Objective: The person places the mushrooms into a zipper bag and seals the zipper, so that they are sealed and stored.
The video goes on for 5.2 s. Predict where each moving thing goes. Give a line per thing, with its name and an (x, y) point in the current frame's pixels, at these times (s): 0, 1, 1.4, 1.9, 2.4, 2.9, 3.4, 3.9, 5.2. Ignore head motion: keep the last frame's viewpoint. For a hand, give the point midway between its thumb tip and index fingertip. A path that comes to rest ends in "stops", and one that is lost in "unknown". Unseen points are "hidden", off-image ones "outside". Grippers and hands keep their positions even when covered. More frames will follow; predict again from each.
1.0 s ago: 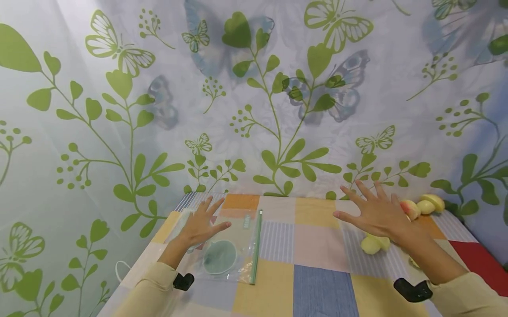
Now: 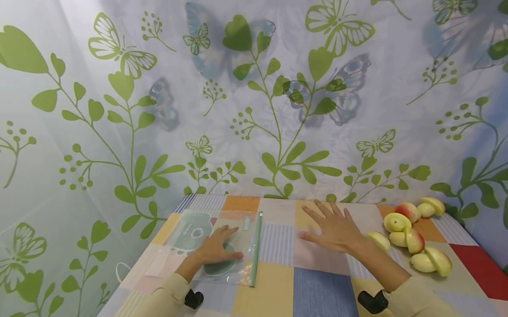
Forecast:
left hand: (243, 243) (242, 248) (242, 248) (241, 248) (240, 246) (237, 242) (236, 239) (233, 237) (237, 237)
right hand: (306, 221) (273, 243) (262, 251) (257, 254) stops

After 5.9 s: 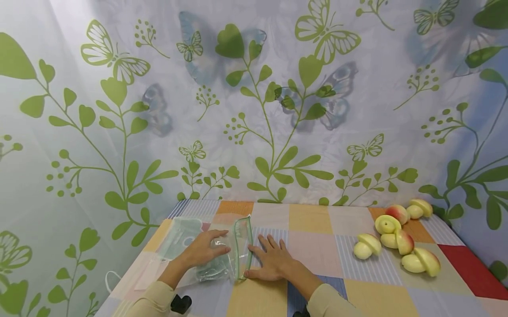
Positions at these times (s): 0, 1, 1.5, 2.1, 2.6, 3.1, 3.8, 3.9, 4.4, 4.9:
left hand: (232, 241) (231, 240) (232, 237) (235, 236) (233, 237) (233, 236) (241, 235) stops

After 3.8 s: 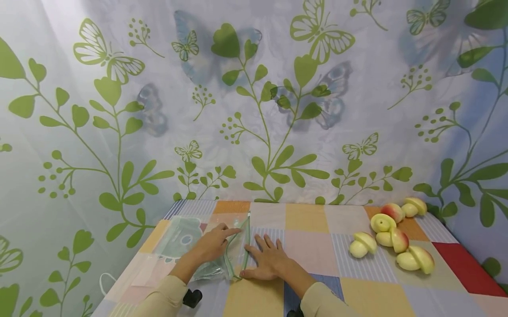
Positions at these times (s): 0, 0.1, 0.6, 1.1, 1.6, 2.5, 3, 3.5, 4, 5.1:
left hand: (237, 236) (239, 236) (239, 234) (237, 233) (240, 233) (236, 234) (239, 236) (238, 247) (240, 254) (240, 253)
right hand: (246, 259) (246, 259) (246, 260) (246, 260) (246, 259) (246, 259) (246, 259) (246, 259) (246, 260) (296, 229)

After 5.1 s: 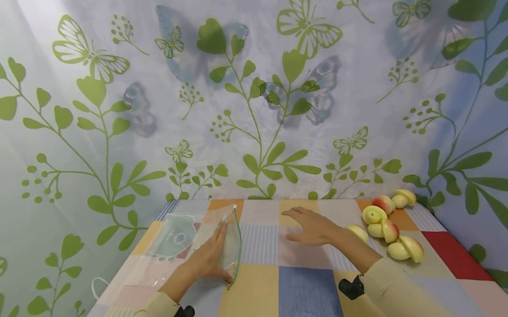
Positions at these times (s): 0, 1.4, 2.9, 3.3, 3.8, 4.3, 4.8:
right hand: (288, 225) (374, 233) (398, 256) (396, 257) (399, 255) (398, 251) (401, 242)

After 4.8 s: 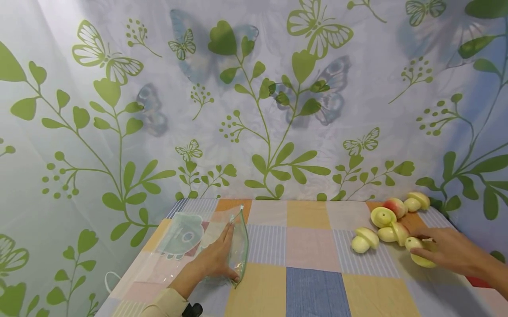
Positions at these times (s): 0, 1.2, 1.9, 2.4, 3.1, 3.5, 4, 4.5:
yellow toy mushroom with red-tipped cap: (421, 252) (401, 234) (386, 231) (376, 228) (359, 227) (353, 229) (346, 229) (336, 232)
right hand: (414, 246) (402, 227) (392, 226) (386, 225) (371, 226) (364, 227) (355, 227) (345, 231)

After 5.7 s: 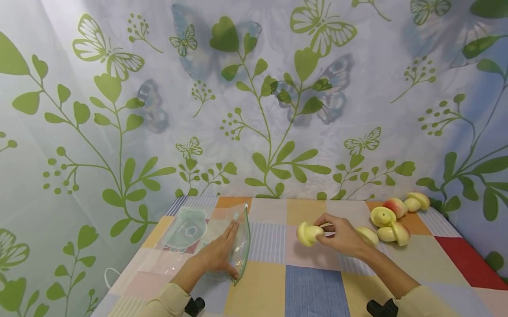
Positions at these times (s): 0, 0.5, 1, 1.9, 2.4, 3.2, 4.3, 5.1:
yellow toy mushroom with red-tipped cap: (310, 233) (298, 233) (290, 233) (268, 232) (254, 233) (247, 231) (235, 227) (230, 225)
right hand: (318, 234) (306, 234) (298, 234) (276, 233) (262, 233) (253, 230) (248, 230) (246, 231)

